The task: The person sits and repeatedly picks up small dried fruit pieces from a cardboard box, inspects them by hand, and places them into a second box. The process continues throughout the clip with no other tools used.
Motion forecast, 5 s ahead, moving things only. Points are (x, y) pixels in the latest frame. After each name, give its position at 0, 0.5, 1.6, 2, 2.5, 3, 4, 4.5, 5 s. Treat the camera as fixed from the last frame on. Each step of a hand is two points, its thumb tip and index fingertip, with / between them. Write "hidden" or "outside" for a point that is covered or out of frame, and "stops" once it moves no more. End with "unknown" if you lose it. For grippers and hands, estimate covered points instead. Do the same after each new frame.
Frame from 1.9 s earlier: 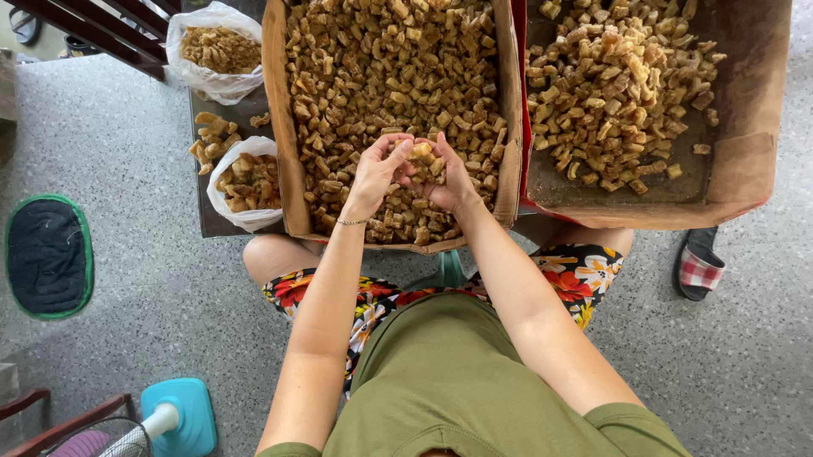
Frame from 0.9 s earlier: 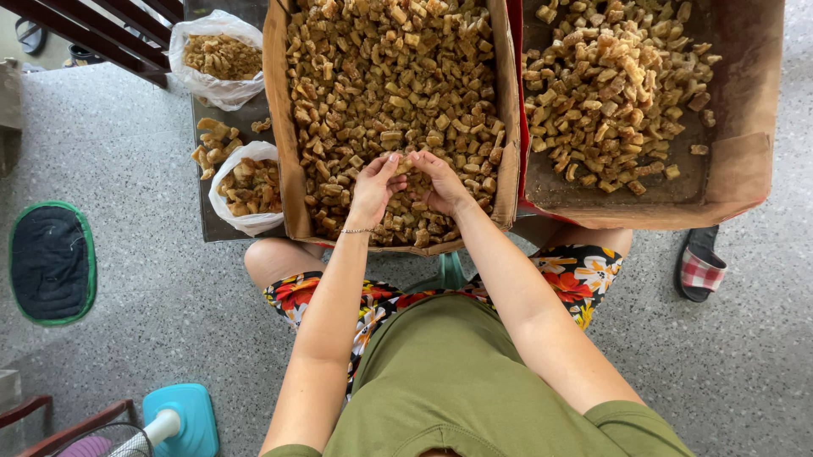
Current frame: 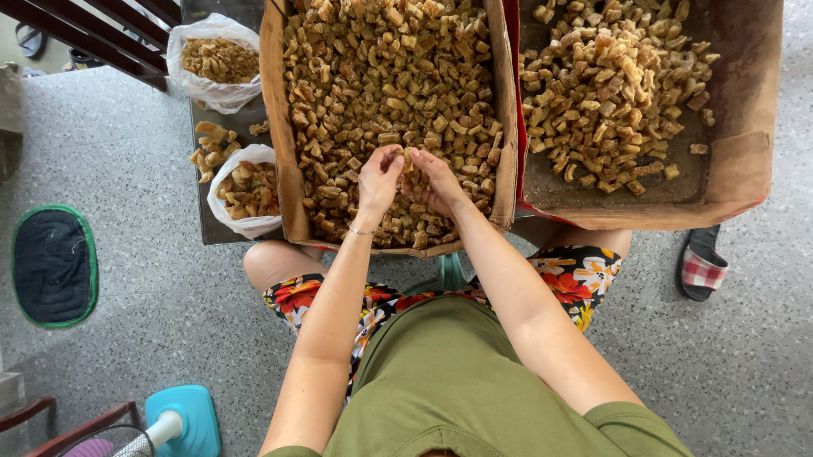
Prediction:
handful of dried fruit pieces: (415, 179) (412, 178) (437, 160) (448, 158) (443, 156) (429, 163) (417, 174) stops
left hand: (400, 157)/(397, 148) (403, 164)/(401, 154) (378, 161)/(379, 141) (418, 181)/(417, 146) (394, 175)/(386, 156) (361, 159)/(364, 152) (389, 155)/(389, 154) (390, 156)/(391, 152) (399, 158)/(398, 144)
right hand: (415, 150)/(403, 155) (411, 153)/(401, 161) (449, 138)/(440, 137) (464, 131)/(444, 130) (461, 130)/(441, 129) (450, 134)/(426, 128) (420, 156)/(417, 151) (412, 153)/(405, 159) (417, 153)/(404, 158)

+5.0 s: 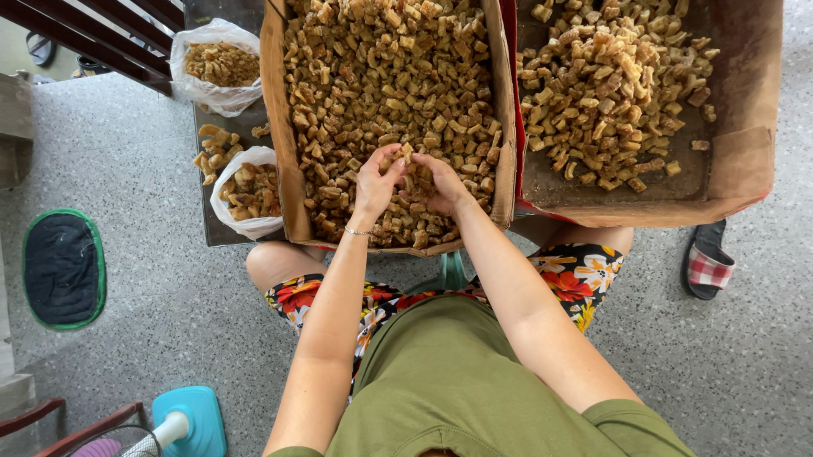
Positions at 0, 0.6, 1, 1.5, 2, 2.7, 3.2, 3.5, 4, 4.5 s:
handful of dried fruit pieces: (418, 178) (414, 181) (413, 184) (423, 171) (418, 177) (416, 183) (426, 168) (427, 165) (430, 164) (435, 165)
left hand: (401, 160)/(400, 146) (406, 169)/(397, 144) (400, 164)/(398, 158) (373, 151)/(384, 153) (404, 172)/(406, 146) (406, 165)/(406, 161) (390, 145)/(391, 143) (407, 147)/(408, 143) (392, 163)/(396, 130) (396, 177)/(383, 144)
right hand: (419, 154)/(405, 159) (415, 150)/(397, 163) (410, 157)/(393, 167) (429, 151)/(411, 141) (420, 151)/(408, 154) (416, 156)/(400, 160) (437, 143)/(420, 137) (444, 141)/(418, 133) (451, 135)/(428, 134) (447, 137)/(432, 135)

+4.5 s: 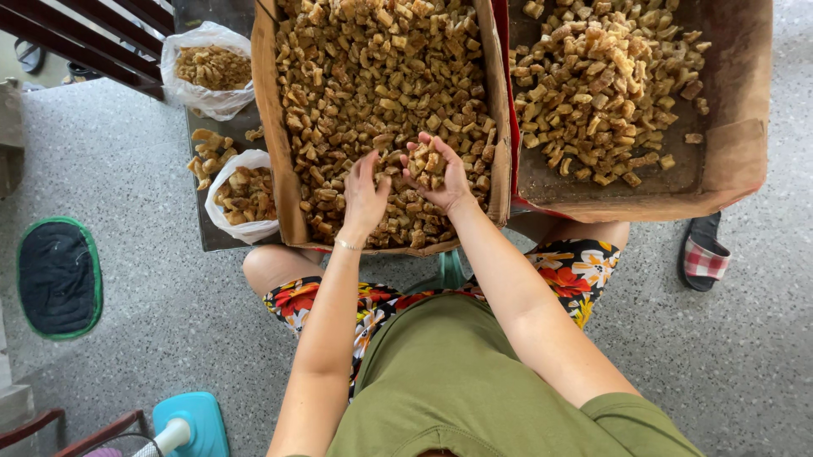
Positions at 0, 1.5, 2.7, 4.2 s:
left hand: (388, 178)/(374, 146) (404, 220)/(398, 185) (377, 147)/(373, 133) (401, 143)/(411, 130)
right hand: (438, 137)/(423, 135) (436, 150)/(431, 150) (461, 134)/(429, 136) (460, 131)/(423, 133)

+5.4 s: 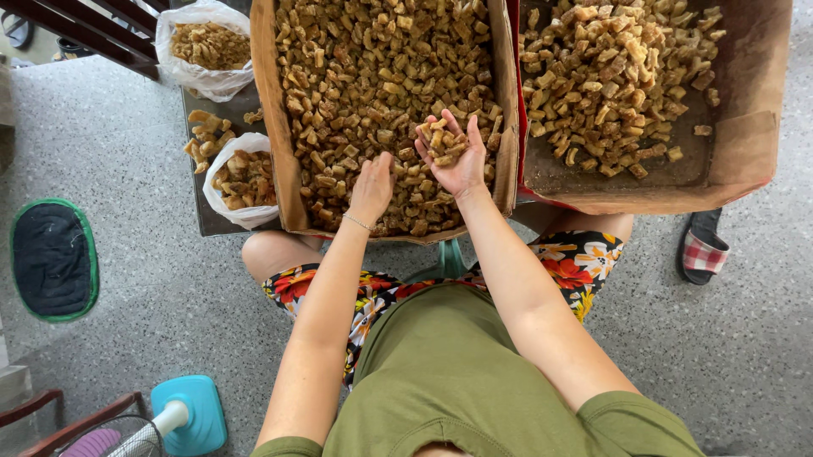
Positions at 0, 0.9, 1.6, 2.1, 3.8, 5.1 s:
left hand: (393, 175)/(389, 165) (426, 145)/(426, 131) (386, 141)/(395, 133) (412, 143)/(414, 131) (416, 231)/(420, 175) (418, 166)/(415, 144)
right hand: (477, 116)/(447, 110) (458, 120)/(426, 121) (455, 119)/(431, 113) (458, 122)/(427, 122) outside (460, 122)/(446, 122)

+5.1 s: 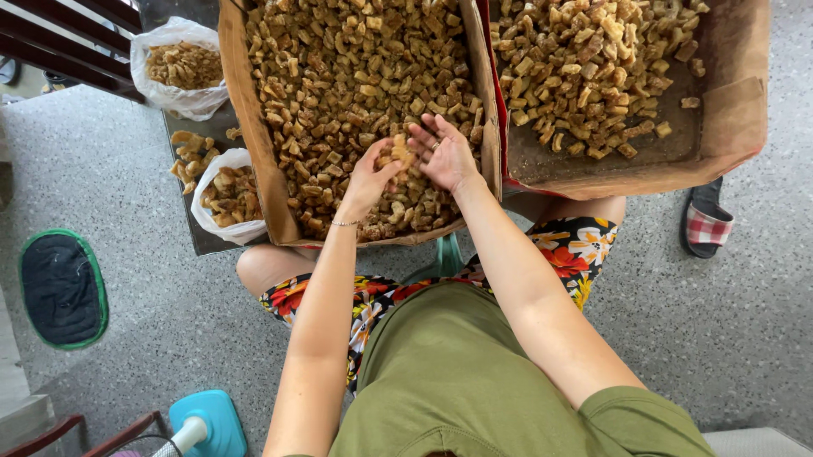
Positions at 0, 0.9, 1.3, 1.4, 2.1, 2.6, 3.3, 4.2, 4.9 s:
handful of dried fruit pieces: (399, 154) (415, 150) (414, 152) (413, 150) (421, 150) (431, 143) (442, 136) (427, 141) (418, 145)
left hand: (401, 167)/(397, 145) (365, 138)/(385, 139) (396, 140)/(407, 133) (392, 146)/(399, 130) (372, 148)/(368, 130) (377, 216)/(358, 179) (390, 228)/(370, 211) (348, 141)/(379, 147) (351, 135)/(384, 147)
right hand: (439, 118)/(426, 119) (449, 116)/(401, 121) (435, 117)/(393, 127) (437, 116)/(399, 126) (435, 115)/(409, 123) (455, 111)/(426, 125) (458, 108)/(436, 110) (447, 111)/(411, 111) (440, 111)/(404, 116)

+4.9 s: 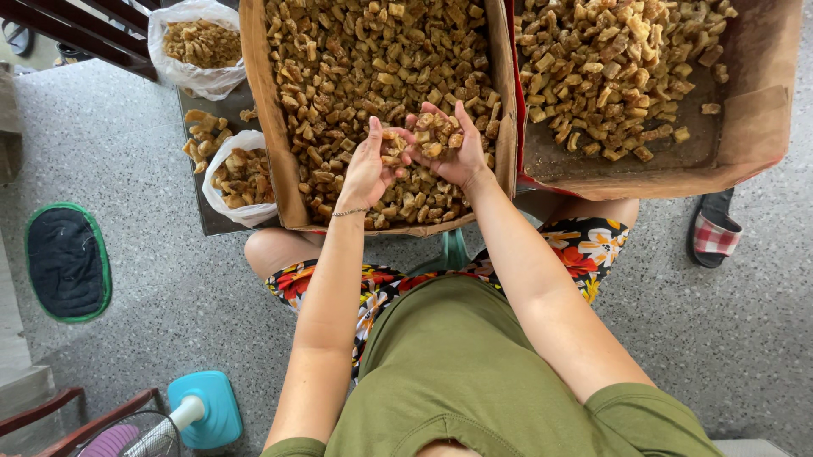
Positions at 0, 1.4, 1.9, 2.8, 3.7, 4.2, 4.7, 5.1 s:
handful of dried fruit pieces: (437, 135) (433, 136) (438, 133) (435, 136) (555, 62) hidden hidden hidden
left hand: (371, 120)/(403, 134) (405, 126)/(412, 116) (389, 140)/(385, 115) (414, 148)/(411, 130) (400, 194)/(399, 183) (400, 196)/(400, 183) (394, 194)/(390, 174) (394, 194)/(391, 174)
right hand: (463, 101)/(425, 104) (463, 103)/(418, 110) (459, 103)/(431, 102) (450, 113)/(419, 103) (589, 31)/(561, 41) unknown

